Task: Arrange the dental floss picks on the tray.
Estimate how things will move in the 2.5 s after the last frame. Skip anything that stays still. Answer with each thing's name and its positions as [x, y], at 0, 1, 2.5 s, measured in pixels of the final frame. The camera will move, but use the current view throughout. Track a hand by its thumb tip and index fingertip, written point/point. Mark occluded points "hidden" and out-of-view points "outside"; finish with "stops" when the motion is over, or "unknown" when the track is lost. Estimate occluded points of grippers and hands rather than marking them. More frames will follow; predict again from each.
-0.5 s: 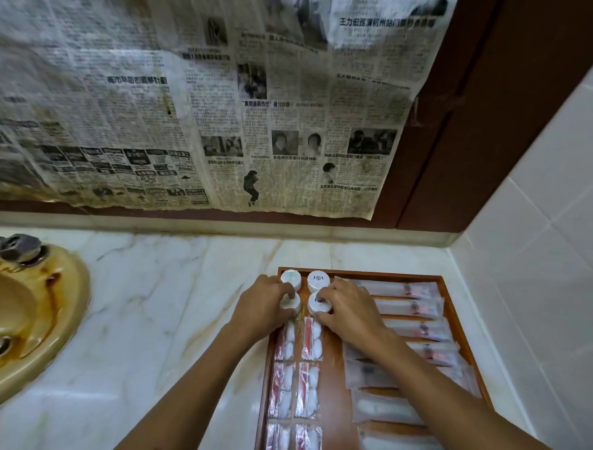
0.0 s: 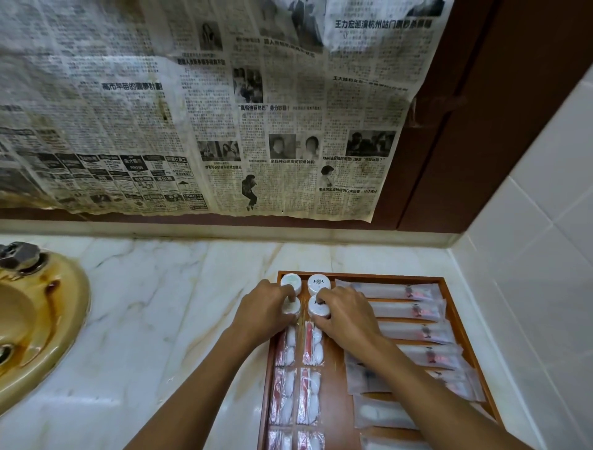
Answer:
small white jar with greenish lid center: [291, 306] [289, 309] [293, 337]
small white jar with printed lid: [319, 307] [320, 309] [327, 336]
left hand: [299, 312]/[294, 295] [294, 315]/[291, 296] outside/[243, 446]
right hand: [309, 309]/[314, 295] [316, 309]/[321, 296] outside

